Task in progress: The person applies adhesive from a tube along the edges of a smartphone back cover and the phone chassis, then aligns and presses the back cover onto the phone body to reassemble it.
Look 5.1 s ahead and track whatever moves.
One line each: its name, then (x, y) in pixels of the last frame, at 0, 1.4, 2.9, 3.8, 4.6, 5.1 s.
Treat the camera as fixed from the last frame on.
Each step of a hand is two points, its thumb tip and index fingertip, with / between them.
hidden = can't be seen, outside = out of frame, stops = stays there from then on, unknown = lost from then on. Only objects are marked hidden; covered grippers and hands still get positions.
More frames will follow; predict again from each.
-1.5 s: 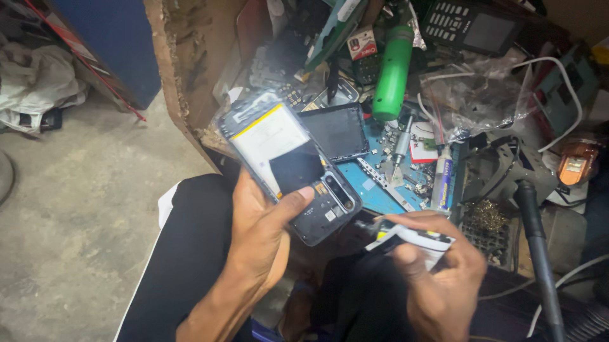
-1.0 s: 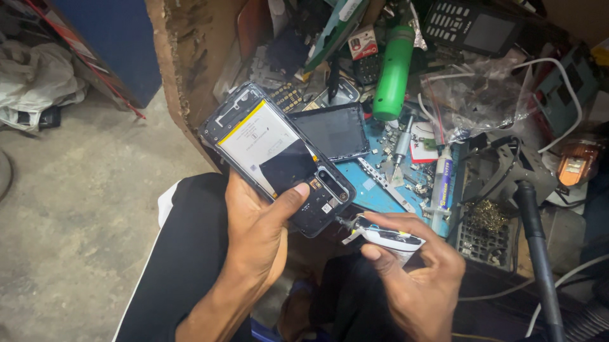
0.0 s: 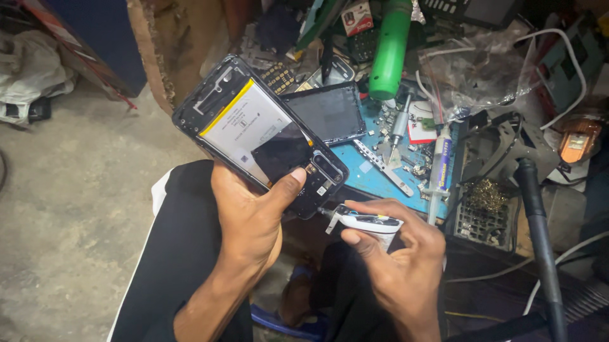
smartphone body with exposed battery: (260, 137) (270, 136) (287, 140) (312, 155) (333, 172) (313, 159)
black and white adhesive tube: (364, 223) (376, 220) (425, 211) (429, 212) (436, 207) (429, 212)
left hand: (302, 171)/(269, 128) (312, 170)/(273, 127) (325, 180)/(293, 130) (341, 198)/(314, 135) (351, 216)/(336, 141) (337, 201)/(312, 136)
right hand: (345, 229)/(356, 206) (353, 227)/(360, 204) (398, 212)/(410, 193) (402, 214)/(419, 190) (405, 211)/(426, 188) (400, 216)/(419, 188)

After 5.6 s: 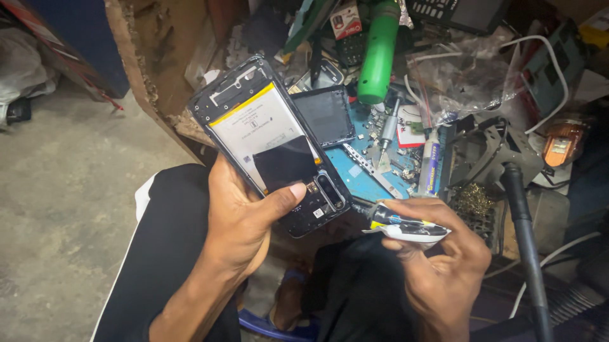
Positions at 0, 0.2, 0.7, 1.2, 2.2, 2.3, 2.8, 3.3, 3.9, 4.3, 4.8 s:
smartphone body with exposed battery: (269, 146) (269, 146) (269, 147) (270, 150) (333, 195) (341, 202) (359, 220) (365, 226) (366, 227) (297, 172) (281, 170)
black and white adhesive tube: (407, 228) (402, 229) (398, 230) (402, 228) (438, 220) (446, 219) (474, 221) (488, 218) (489, 218) (450, 202) (429, 139)
left hand: (303, 188)/(274, 126) (302, 188)/(273, 128) (303, 188)/(273, 129) (305, 191)/(276, 128) (340, 241)/(336, 160) (341, 248)/(341, 163) (347, 265)/(360, 179) (348, 271)/(364, 179) (346, 274)/(363, 184) (318, 211)/(299, 141) (303, 202)/(276, 133)
right hand: (381, 234)/(395, 204) (377, 237)/(391, 207) (375, 234)/(391, 208) (380, 239)/(393, 208) (412, 232)/(430, 206) (419, 229)/(438, 206) (450, 223)/(467, 202) (461, 227)/(477, 203) (463, 224)/(482, 205) (428, 202)/(456, 175) (419, 148)/(436, 115)

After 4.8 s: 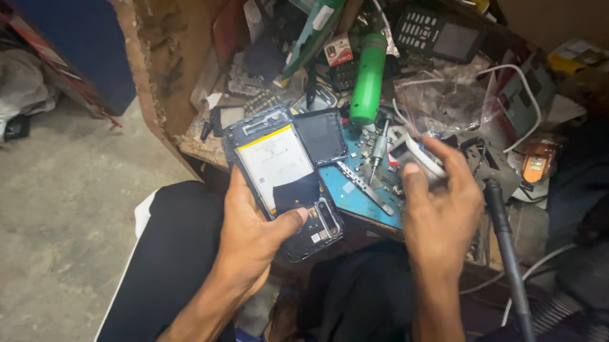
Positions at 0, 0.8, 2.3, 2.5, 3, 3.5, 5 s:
smartphone body with exposed battery: (284, 183) (303, 190) (310, 228) (320, 252) (311, 290) (307, 283) (308, 206)
black and white adhesive tube: (420, 157) (407, 129) stops
left hand: (305, 213)/(279, 149) (319, 224)/(298, 161) (236, 180)/(312, 182) (257, 189)/(332, 206) (270, 201)/(343, 247) (280, 179)/(345, 234) (253, 193)/(312, 173)
right hand: (411, 165)/(425, 135) (333, 213)/(370, 140) (405, 185)/(360, 174) (421, 194)/(355, 192) (390, 234)/(357, 237) (380, 247)/(351, 243) (374, 248)/(334, 216)

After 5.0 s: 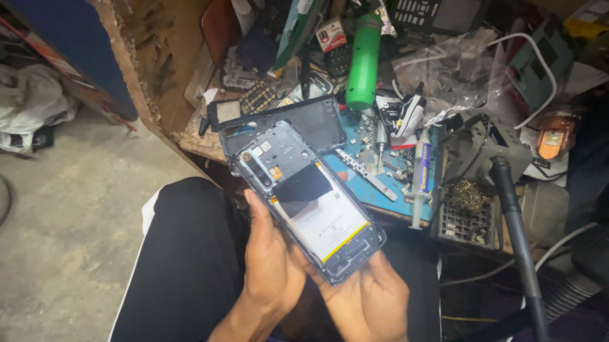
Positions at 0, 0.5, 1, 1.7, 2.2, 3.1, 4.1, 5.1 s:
smartphone body with exposed battery: (307, 201) (260, 194) (272, 191) (276, 193) (272, 191) (245, 180) (252, 176) (265, 166)
dark blue phone back cover: (300, 125) (300, 125) (300, 125) (300, 125) (300, 124) (331, 112) (339, 207) (391, 213)
left hand: (249, 191)/(310, 168) (199, 180)/(278, 165) (215, 174)/(290, 162) (219, 174)/(290, 159) (213, 176)/(288, 159) (180, 175)/(243, 135) (186, 156)/(265, 134) (250, 160)/(280, 136)
right hand: (378, 241)/(337, 210) (377, 200)/(368, 179) (294, 139)/(273, 89) (302, 143)/(275, 82) (308, 149)/(297, 104) (334, 138)/(349, 83) (414, 168)/(353, 168) (428, 204)/(395, 162)

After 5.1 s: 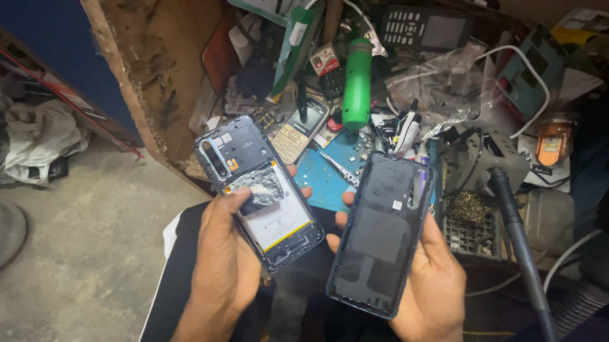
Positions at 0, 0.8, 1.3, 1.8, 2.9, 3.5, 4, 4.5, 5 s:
smartphone body with exposed battery: (259, 193) (283, 205) (299, 210) (289, 204) (303, 209) (303, 209) (304, 210) (305, 213) (300, 216)
dark blue phone back cover: (381, 234) (389, 231) (367, 178) (326, 189) (307, 198) (306, 201) (304, 203) (309, 205) (302, 215)
left hand: (244, 189)/(273, 163) (281, 207)/(297, 186) (291, 206)/(309, 183) (255, 210)/(318, 186) (252, 213)/(310, 196) (253, 210)/(316, 198) (257, 210)/(316, 205) (272, 212)/(303, 223) (297, 215)/(314, 195)
right hand: (417, 222)/(383, 182) (451, 212)/(377, 186) (375, 162)/(370, 137) (299, 184)/(340, 146) (277, 208)/(323, 165) (288, 212)/(320, 168) (288, 215)/(319, 169) (286, 219)/(317, 171) (352, 211)/(354, 193)

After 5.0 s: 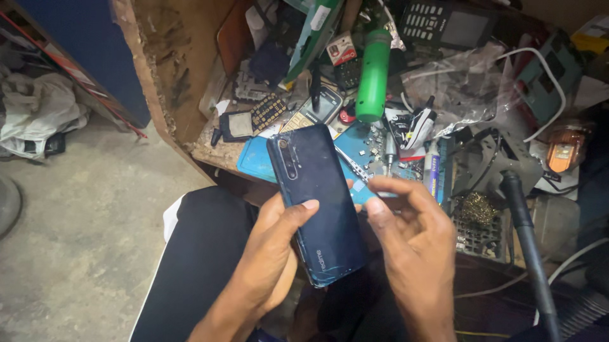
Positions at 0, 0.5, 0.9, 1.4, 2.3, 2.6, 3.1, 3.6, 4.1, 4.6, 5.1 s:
smartphone body with exposed battery: (317, 204) (340, 172) (344, 173) (339, 173) (337, 177) (336, 180) (332, 179) (336, 184) (329, 189) (319, 201) (328, 198)
dark blue phone back cover: (319, 204) (341, 172) (345, 173) (340, 173) (338, 177) (337, 180) (333, 179) (337, 184) (329, 189) (317, 201) (327, 198)
left hand: (315, 204)/(331, 184) (338, 178)/(352, 144) (340, 172)/(351, 160) (334, 177)/(348, 162) (331, 175)/(340, 168) (328, 175)/(338, 173) (323, 174)/(331, 171) (326, 183)/(335, 178) (309, 162)/(301, 109) (306, 159)/(312, 135) (317, 149)/(323, 132)
right hand: (370, 203)/(371, 185) (380, 216)/(375, 203) (377, 217)/(374, 203) (373, 219)/(372, 204) (385, 219)/(366, 208) (376, 224)/(362, 211) (369, 229)/(362, 214) (369, 225)/(358, 211) (357, 237)/(359, 222) (353, 241)/(356, 222) (358, 236)/(362, 218)

